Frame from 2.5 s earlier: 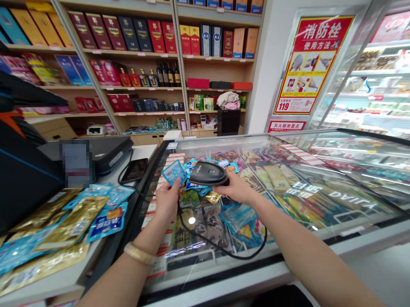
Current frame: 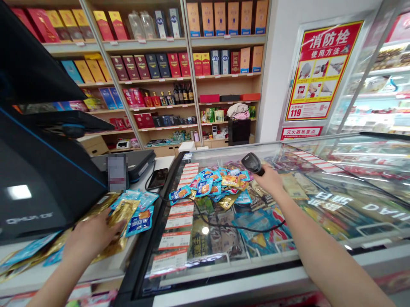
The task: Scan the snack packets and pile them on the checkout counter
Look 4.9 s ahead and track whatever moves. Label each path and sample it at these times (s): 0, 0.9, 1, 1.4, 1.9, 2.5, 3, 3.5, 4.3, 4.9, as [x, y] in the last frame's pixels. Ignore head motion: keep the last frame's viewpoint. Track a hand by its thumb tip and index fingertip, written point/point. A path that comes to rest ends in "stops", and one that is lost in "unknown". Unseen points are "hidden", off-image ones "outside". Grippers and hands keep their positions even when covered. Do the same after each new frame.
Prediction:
black handheld barcode scanner: [252, 164] [226, 182] [222, 187] [219, 194] [219, 194] [247, 165] [248, 165] [246, 166] [230, 179] [222, 191]
gold snack packet: [120, 217] [188, 179] [191, 181] [191, 181] [192, 181] [196, 178] [189, 182] stops
small blue snack packet: hidden hidden hidden hidden hidden [146, 198] [146, 198] [163, 192] [188, 182] [188, 184]
left hand: [129, 212]/[112, 218] [185, 179]/[186, 177] [187, 182]/[188, 179] [188, 182]/[189, 180] [188, 183]/[188, 180] [195, 184]/[195, 178] [150, 203]/[136, 203] unknown
right hand: [252, 173]/[256, 169] [231, 193]/[228, 186] [230, 197]/[226, 190] [228, 204]/[225, 199] [228, 204]/[223, 197] [249, 177]/[249, 169] [251, 176]/[252, 169] [249, 176]/[250, 171] [233, 193]/[227, 185] [231, 202]/[225, 199]

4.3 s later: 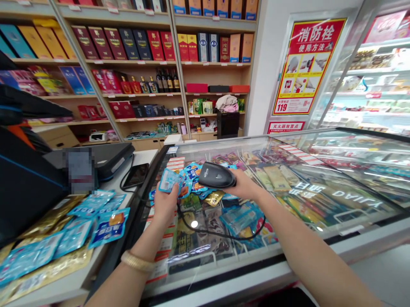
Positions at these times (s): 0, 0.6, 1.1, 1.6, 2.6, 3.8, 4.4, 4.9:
black handheld barcode scanner: [217, 176] [208, 189] [209, 188] [210, 186] [245, 156] [232, 164] [225, 167] [208, 192]
small blue snack packet: [169, 181] [170, 182] [170, 183] [170, 183] [184, 172] hidden hidden hidden
blue snack packet with orange picture: [110, 228] [110, 228] [110, 228] [110, 228] [110, 228] hidden [179, 185] [176, 188]
left hand: [180, 182]/[175, 181] [181, 184]/[175, 181] [181, 184]/[176, 183] [181, 185]/[177, 184] [147, 183]/[145, 172] unknown
right hand: [220, 191]/[214, 182] [217, 201]/[211, 197] [218, 201]/[211, 197] [218, 198]/[210, 191] [246, 167]/[249, 162] [236, 175]/[235, 168] [227, 180]/[226, 173] [217, 201]/[212, 196]

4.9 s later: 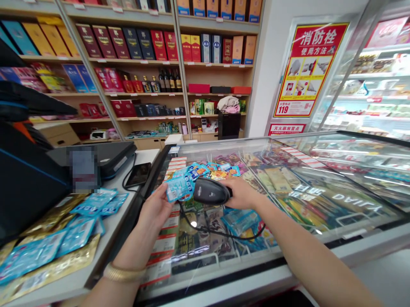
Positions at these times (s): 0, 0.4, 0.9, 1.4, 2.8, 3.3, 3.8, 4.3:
black handheld barcode scanner: [211, 192] [209, 197] [209, 198] [244, 159] [237, 167] [236, 164] [221, 180] [215, 187]
blue snack packet with orange picture: [179, 188] [179, 188] [179, 189] [198, 174] [206, 175] [206, 175] hidden hidden
light blue snack packet: [40, 250] [40, 250] [40, 250] [40, 250] [32, 257] [91, 212] [179, 183] [182, 187]
left hand: [168, 185]/[169, 180] [168, 186]/[171, 179] [168, 185]/[172, 178] [193, 172]/[193, 163] [27, 258]/[34, 237] [96, 222]/[88, 202] [175, 192]/[173, 175] [179, 195]/[176, 178]
right hand: [221, 201]/[215, 196] [220, 206]/[212, 200] [219, 207]/[212, 200] [246, 171]/[247, 164] [241, 178]/[241, 169] [239, 175]/[238, 168] [229, 190]/[222, 180] [225, 196]/[220, 190]

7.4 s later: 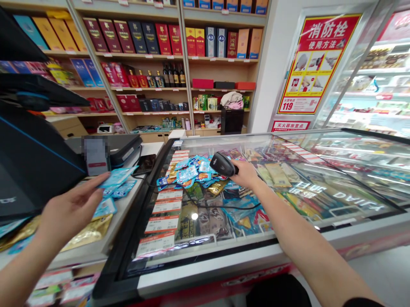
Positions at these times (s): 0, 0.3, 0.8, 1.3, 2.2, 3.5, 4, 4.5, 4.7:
black handheld barcode scanner: [223, 165] [218, 168] [215, 172] [214, 173] [222, 163] [222, 164] [221, 165] [213, 176] [213, 177]
light blue snack packet: [117, 178] [165, 169] [176, 169] [177, 169] [184, 166] [197, 165] [197, 165] hidden hidden
gold snack packet: [88, 233] [88, 233] [88, 233] [88, 233] [88, 233] hidden [111, 179] [178, 165] [179, 167]
left hand: [107, 186]/[115, 175] [156, 173]/[156, 164] [171, 179]/[172, 165] [171, 180]/[173, 165] [178, 173]/[177, 163] unknown
right hand: [228, 174]/[225, 166] [223, 178]/[219, 171] [221, 182]/[217, 178] [220, 184]/[217, 179] [226, 173]/[225, 167] [227, 175]/[225, 167] [225, 175]/[223, 167] [222, 184]/[218, 179] [221, 185]/[219, 180]

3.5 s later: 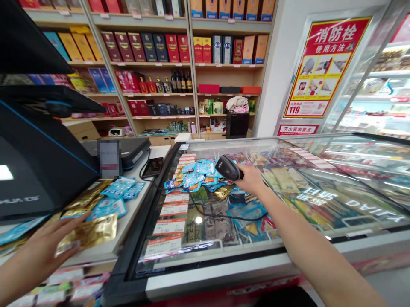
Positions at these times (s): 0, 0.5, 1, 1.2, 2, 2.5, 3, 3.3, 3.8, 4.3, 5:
black handheld barcode scanner: [229, 168] [227, 169] [219, 180] [219, 180] [219, 182] [229, 169] [241, 163] [240, 162] [235, 166] [229, 169] [216, 183]
gold snack packet: hidden [126, 181] [188, 168] [188, 170] [187, 170] [193, 170] [218, 170] stops
light blue snack packet: [108, 210] [108, 210] [108, 210] [108, 210] [108, 210] [108, 210] [108, 210] [108, 210] [107, 215] [128, 189] [186, 179]
right hand: [233, 179]/[231, 171] [231, 179]/[229, 171] [228, 188]/[224, 183] [227, 189]/[225, 184] [228, 190]/[225, 186] [234, 179]/[231, 172] [245, 173]/[244, 166] [244, 172]/[244, 166] [237, 176]/[237, 166] [234, 178]/[231, 171] [226, 192]/[219, 183]

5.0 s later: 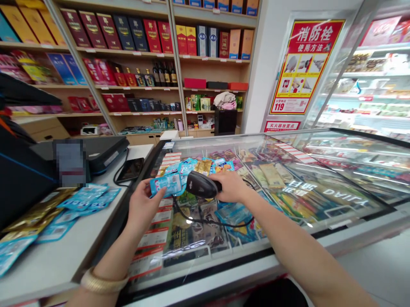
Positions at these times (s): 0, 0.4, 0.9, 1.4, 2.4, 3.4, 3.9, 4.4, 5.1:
black handheld barcode scanner: [203, 185] [202, 188] [202, 187] [211, 175] [242, 157] [230, 160] [228, 162] [226, 162] [209, 177]
light blue snack packet: [167, 184] [168, 185] [168, 184] [169, 185] [198, 170] [198, 170] [198, 170] [198, 170] hidden
light blue snack packet: [83, 198] [83, 198] [83, 198] [83, 198] [83, 198] [91, 197] [95, 197] [125, 188] [169, 175]
left hand: [167, 188]/[157, 183] [169, 188]/[162, 186] [169, 188]/[163, 185] [170, 186]/[164, 184] [181, 177]/[179, 165] unknown
right hand: [213, 194]/[206, 185] [212, 196]/[204, 187] [212, 197]/[205, 187] [219, 185]/[215, 178] [244, 167]/[247, 158] [235, 171]/[235, 164] [231, 172]/[231, 164] [230, 172]/[230, 165] [218, 186]/[215, 180]

